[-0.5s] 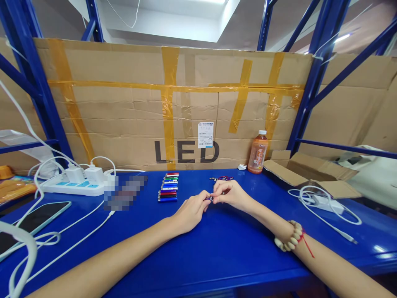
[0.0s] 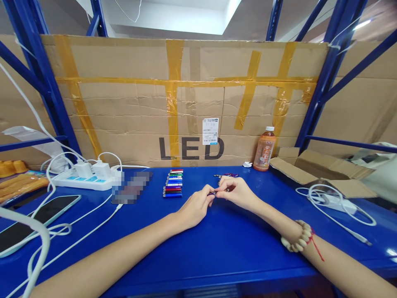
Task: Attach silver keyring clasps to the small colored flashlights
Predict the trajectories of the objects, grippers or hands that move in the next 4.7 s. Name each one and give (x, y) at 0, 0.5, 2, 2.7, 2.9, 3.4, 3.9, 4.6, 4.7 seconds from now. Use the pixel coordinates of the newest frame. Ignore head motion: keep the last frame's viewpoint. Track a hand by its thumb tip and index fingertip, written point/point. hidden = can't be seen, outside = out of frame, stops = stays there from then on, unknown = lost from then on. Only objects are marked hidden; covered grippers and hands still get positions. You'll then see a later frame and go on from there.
silver keyring clasp: (218, 191) hidden (213, 184) (217, 189) (218, 192) (218, 196) (217, 194) (220, 185) (217, 187)
left hand: (212, 195)/(213, 199) (212, 195)/(212, 197) (210, 187)/(213, 190) (213, 193)/(215, 192) (213, 196)/(215, 197) (213, 200)/(213, 201) (213, 196)/(215, 198) (211, 189)/(215, 192) (211, 189)/(215, 194)
right hand: (214, 194)/(218, 195) (211, 191)/(218, 196) (212, 187)/(211, 185) (218, 192)/(219, 192) (220, 195)/(223, 196) (217, 199)/(222, 201) (216, 196)/(225, 197) (216, 191)/(213, 184) (216, 190)/(215, 188)

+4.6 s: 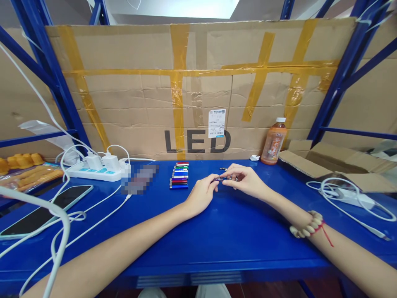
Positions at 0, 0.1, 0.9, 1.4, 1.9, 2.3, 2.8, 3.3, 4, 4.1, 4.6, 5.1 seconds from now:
small purple flashlight: (218, 179) (217, 180) (219, 186) (219, 184) (217, 178) (219, 184) (220, 187) (217, 185) (217, 183) (216, 184) (216, 180) (216, 178)
silver keyring clasp: (227, 177) (224, 179) (225, 182) (223, 179) (222, 177) (225, 183) (225, 187) (223, 183) (222, 181) (222, 182) (222, 180) (221, 177)
left hand: (217, 181)/(222, 184) (218, 181)/(222, 186) (221, 189)/(220, 191) (220, 186)/(225, 184) (217, 180)/(220, 187) (220, 187)/(222, 192) (222, 189)/(222, 191) (220, 187)/(219, 188) (219, 186)/(223, 179) (219, 186)/(224, 180) (219, 183)/(224, 180) (216, 180)/(218, 186)
right hand: (223, 183)/(220, 177) (223, 182)/(222, 180) (221, 188)/(231, 190) (217, 184)/(226, 189) (222, 180)/(218, 176) (226, 186)/(227, 187) (224, 189)/(230, 191) (220, 186)/(229, 188) (220, 186)/(227, 187) (219, 186)/(227, 187) (220, 178)/(224, 185) (223, 180)/(217, 174)

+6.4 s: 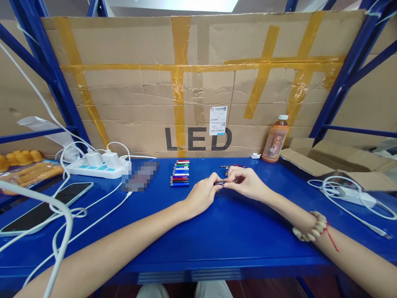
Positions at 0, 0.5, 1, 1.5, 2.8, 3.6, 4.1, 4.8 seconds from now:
left hand: (221, 185)/(220, 186) (220, 181)/(219, 183) (219, 180)/(221, 180) (219, 179)/(222, 181) (221, 180)/(221, 185) (220, 180)/(222, 184) (221, 181)/(224, 175) (218, 179)/(222, 178)
right hand: (222, 184)/(228, 187) (221, 180)/(224, 182) (222, 175)/(224, 180) (221, 176)/(221, 178) (223, 177)/(220, 176) (221, 177)/(220, 178) (223, 178)/(221, 171) (222, 178)/(219, 171)

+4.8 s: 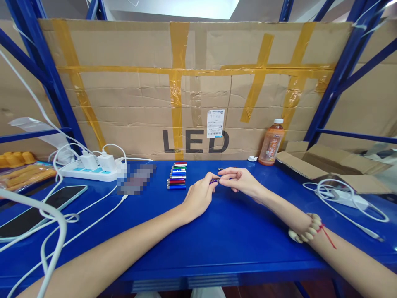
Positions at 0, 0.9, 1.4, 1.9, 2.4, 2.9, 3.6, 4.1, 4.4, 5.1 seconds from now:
left hand: (215, 182)/(219, 181) (218, 188)/(217, 189) (218, 188)/(216, 189) (218, 186)/(221, 184) (214, 179)/(215, 184) (216, 182)/(221, 182) (218, 186)/(221, 186) (217, 188)/(221, 188) (218, 188)/(220, 187) (215, 187)/(218, 185)
right hand: (219, 181)/(216, 174) (220, 188)/(223, 188) (217, 189)/(224, 190) (216, 185)/(224, 189) (220, 182)/(214, 176) (221, 183)/(219, 182) (222, 186)/(224, 185) (221, 188)/(226, 189) stops

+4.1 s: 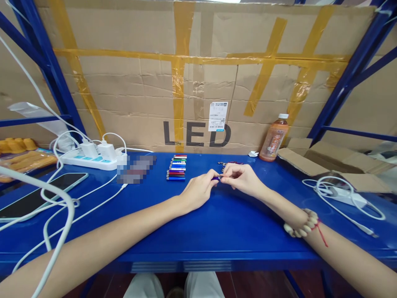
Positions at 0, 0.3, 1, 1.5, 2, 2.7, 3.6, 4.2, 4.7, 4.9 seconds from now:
left hand: (216, 181)/(219, 181) (216, 181)/(219, 180) (214, 179)/(217, 178) (216, 176)/(218, 173) (219, 177)/(220, 174) (215, 177)/(216, 173) stops
right hand: (220, 180)/(224, 182) (218, 177)/(223, 181) (212, 177)/(223, 183) (217, 170)/(223, 179) (221, 167)/(224, 175) (217, 166)/(214, 170) (218, 164)/(219, 174) (219, 166)/(220, 173) (216, 169)/(216, 170) (217, 168)/(215, 168)

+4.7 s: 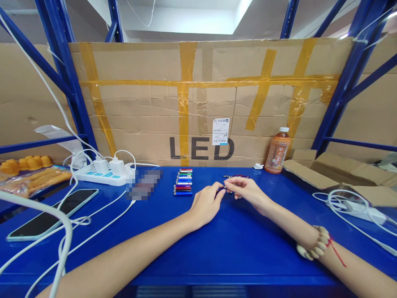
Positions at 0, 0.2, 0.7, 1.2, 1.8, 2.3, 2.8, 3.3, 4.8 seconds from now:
left hand: (223, 190)/(226, 191) (224, 190)/(225, 191) (223, 190)/(224, 191) (223, 189)/(223, 192) (224, 192)/(226, 190) (221, 188)/(226, 189) (226, 196)/(227, 199) (227, 197)/(226, 200) (226, 194)/(227, 186)
right hand: (224, 184)/(223, 184) (224, 183)/(222, 183) (224, 185)/(222, 182) (224, 185)/(222, 180) (225, 188)/(221, 181) (225, 188)/(224, 186) (230, 197)/(233, 198) (230, 199)/(235, 201) (227, 191)/(229, 194)

